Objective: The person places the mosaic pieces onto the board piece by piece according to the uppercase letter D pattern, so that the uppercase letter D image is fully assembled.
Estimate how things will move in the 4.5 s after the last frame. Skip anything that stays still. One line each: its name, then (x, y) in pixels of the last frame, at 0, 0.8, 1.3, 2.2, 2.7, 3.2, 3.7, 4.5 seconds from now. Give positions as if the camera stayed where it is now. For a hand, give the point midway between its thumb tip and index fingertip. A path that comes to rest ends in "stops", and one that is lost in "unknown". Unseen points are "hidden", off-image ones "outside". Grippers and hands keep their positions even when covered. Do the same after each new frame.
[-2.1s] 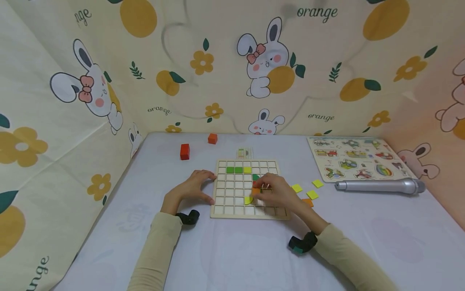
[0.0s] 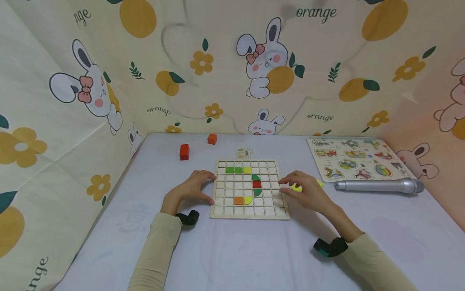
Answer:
orange square tile: hidden (306, 203) (303, 199) (240, 193) (230, 200) stops
right hand: (284, 188) (309, 203) (306, 201) (243, 194) (231, 200) (231, 202) (236, 193) (293, 183)

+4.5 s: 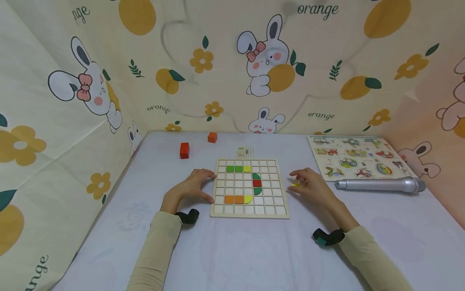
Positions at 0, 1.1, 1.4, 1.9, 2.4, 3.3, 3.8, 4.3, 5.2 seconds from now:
yellow square tile: (295, 186) (264, 182) (243, 185) (229, 190) stops
yellow square tile: (312, 194) (312, 194) (312, 194) (312, 194) (312, 194) (312, 194) (312, 194) (310, 193) (248, 177)
right hand: (293, 182) (265, 182) (244, 186) (230, 190) (230, 190) (284, 177) (311, 185) (313, 192) (252, 179)

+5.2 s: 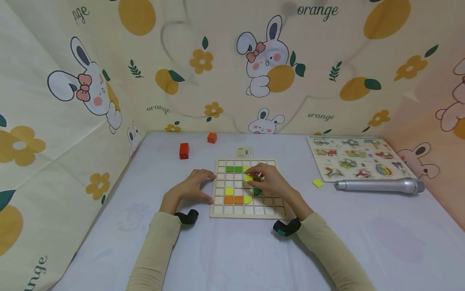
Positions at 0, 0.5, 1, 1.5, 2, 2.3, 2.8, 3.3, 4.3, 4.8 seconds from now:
yellow square tile: (248, 178) (232, 180) (229, 183) stops
yellow square tile: (318, 183) (318, 183) (318, 183) (318, 183) (318, 183) (318, 183) (318, 183) (316, 182) (247, 170) (230, 173)
right hand: (252, 179) (234, 181) (232, 182) (240, 174) (279, 170) (300, 173) (318, 177) (319, 183) (250, 170) (234, 173)

